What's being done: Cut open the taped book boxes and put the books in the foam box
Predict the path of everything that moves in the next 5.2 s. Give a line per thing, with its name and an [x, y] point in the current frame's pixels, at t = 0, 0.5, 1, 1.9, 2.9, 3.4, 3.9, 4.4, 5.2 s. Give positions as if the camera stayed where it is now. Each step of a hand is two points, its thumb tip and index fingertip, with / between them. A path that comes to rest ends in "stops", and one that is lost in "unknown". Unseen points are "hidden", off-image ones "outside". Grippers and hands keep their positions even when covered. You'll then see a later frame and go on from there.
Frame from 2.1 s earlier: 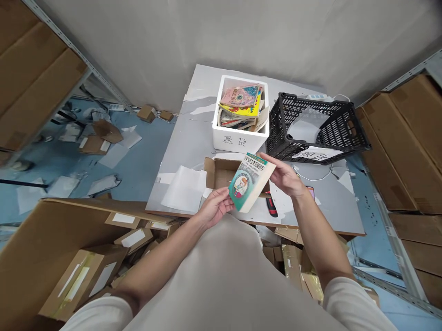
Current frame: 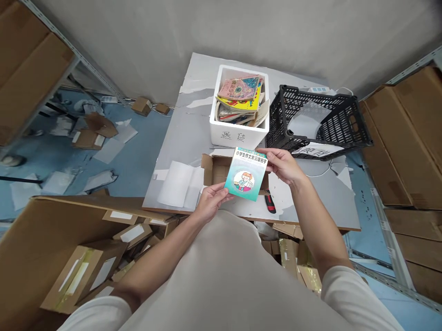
green paperback book: [246, 174] [247, 145] [241, 125] [231, 90] stops
open empty cardboard box: [220, 171] [220, 171] [220, 171] [233, 179] [314, 278] [317, 271] [317, 271] hidden hidden
white wrapping paper sheet: [182, 185] [182, 185] [182, 185] hidden [343, 261] [318, 280] hidden hidden hidden
left hand: [229, 189]/[234, 183] [221, 171]/[220, 163] [198, 188]/[193, 180] unknown
right hand: [266, 153]/[258, 151] [259, 127]/[258, 124] unknown

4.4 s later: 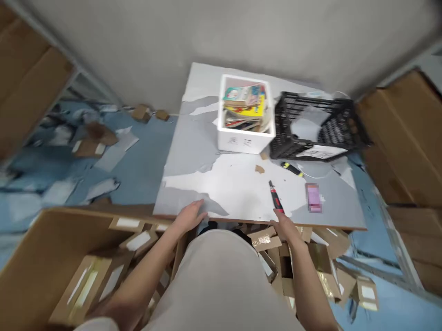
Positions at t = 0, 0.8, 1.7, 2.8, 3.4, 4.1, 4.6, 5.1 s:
small flat taped box: hidden outside outside outside [162, 194] [175, 182] [167, 188] [167, 188]
large taped cardboard box: [90, 286] [90, 286] [90, 286] [90, 286] [90, 286] [90, 286] [90, 286] [92, 275]
left hand: [209, 212]/[207, 201] outside unknown
right hand: [272, 220]/[273, 211] [155, 245]/[145, 249] [104, 314]/[86, 320] [120, 295]/[105, 278] [179, 173]/[177, 168] [187, 166]/[187, 162] [84, 256]/[88, 246] unknown

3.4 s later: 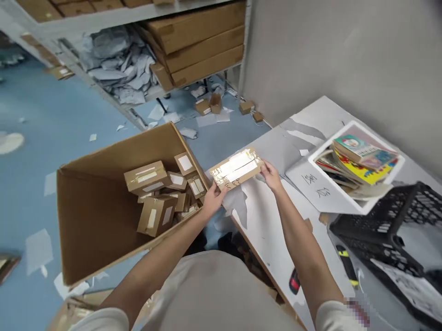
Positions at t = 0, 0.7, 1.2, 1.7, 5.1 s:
small flat taped box: [236, 168] [239, 166] [245, 167] stops
left hand: [226, 188]/[221, 181] [228, 184]/[222, 181] [146, 187]/[141, 187] [141, 184]/[135, 186] unknown
right hand: [260, 164]/[257, 159] [263, 165]/[263, 161] [166, 162]/[170, 159] unknown

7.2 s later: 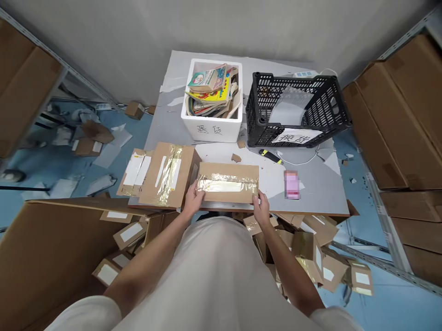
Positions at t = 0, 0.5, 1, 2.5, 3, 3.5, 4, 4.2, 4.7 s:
long taped cardboard box: [227, 183] [240, 180] [238, 177] [234, 181] stops
left hand: [203, 191]/[201, 179] [215, 186]/[211, 173] [216, 192]/[213, 184] [207, 181]/[206, 183] [205, 175]/[206, 175] [211, 198]/[210, 189] [209, 168]/[208, 174] [208, 168]/[208, 173] [208, 200]/[204, 188]
right hand: [255, 196]/[255, 189] [266, 194]/[266, 187] [259, 195]/[258, 191] [264, 183]/[261, 186] [262, 173]/[259, 177] [256, 200]/[256, 187] [256, 172]/[255, 181] [256, 171]/[255, 180] unknown

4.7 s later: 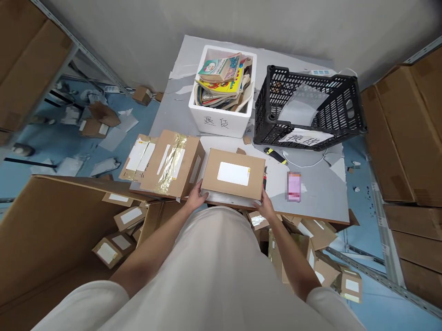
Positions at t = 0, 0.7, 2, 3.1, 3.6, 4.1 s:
long taped cardboard box: [233, 175] [237, 170] [237, 168] stops
red and black utility knife: [264, 181] [264, 181] [280, 171] [198, 151] [235, 161] [311, 177]
left hand: [208, 193]/[206, 181] [215, 164]/[210, 171] [231, 184]/[229, 171] [229, 185]/[228, 173] [229, 185]/[227, 173] [233, 188]/[229, 168]

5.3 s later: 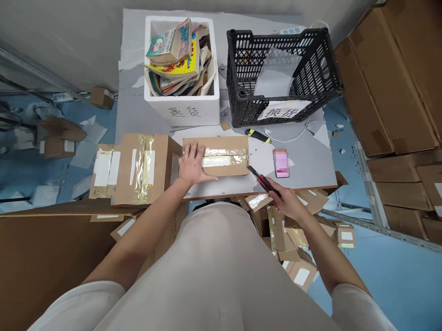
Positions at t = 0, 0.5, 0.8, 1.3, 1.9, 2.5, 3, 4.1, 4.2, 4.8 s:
long taped cardboard box: [215, 156] [220, 156] [218, 157] [219, 156] [222, 161] [223, 160] [222, 160] [222, 162] [221, 162] [220, 167]
red and black utility knife: [264, 183] [250, 164] [242, 145] [252, 185] [258, 149] [267, 170] [267, 165] [270, 176] [264, 171] hidden
left hand: [218, 180]/[204, 148] [198, 157]/[191, 149] [203, 179]/[201, 178] [201, 139]/[195, 126] [198, 177]/[187, 172] [218, 183]/[204, 152] [219, 182]/[203, 152] [213, 184]/[191, 153] [209, 185]/[187, 160] [192, 162]/[192, 167]
right hand: [272, 194]/[267, 178] [249, 167]/[250, 161] [240, 151]/[236, 145] [250, 184]/[251, 179] [258, 153]/[255, 147] [267, 176]/[268, 161] [267, 173]/[268, 159] [269, 182]/[270, 173] [262, 176]/[261, 171] unknown

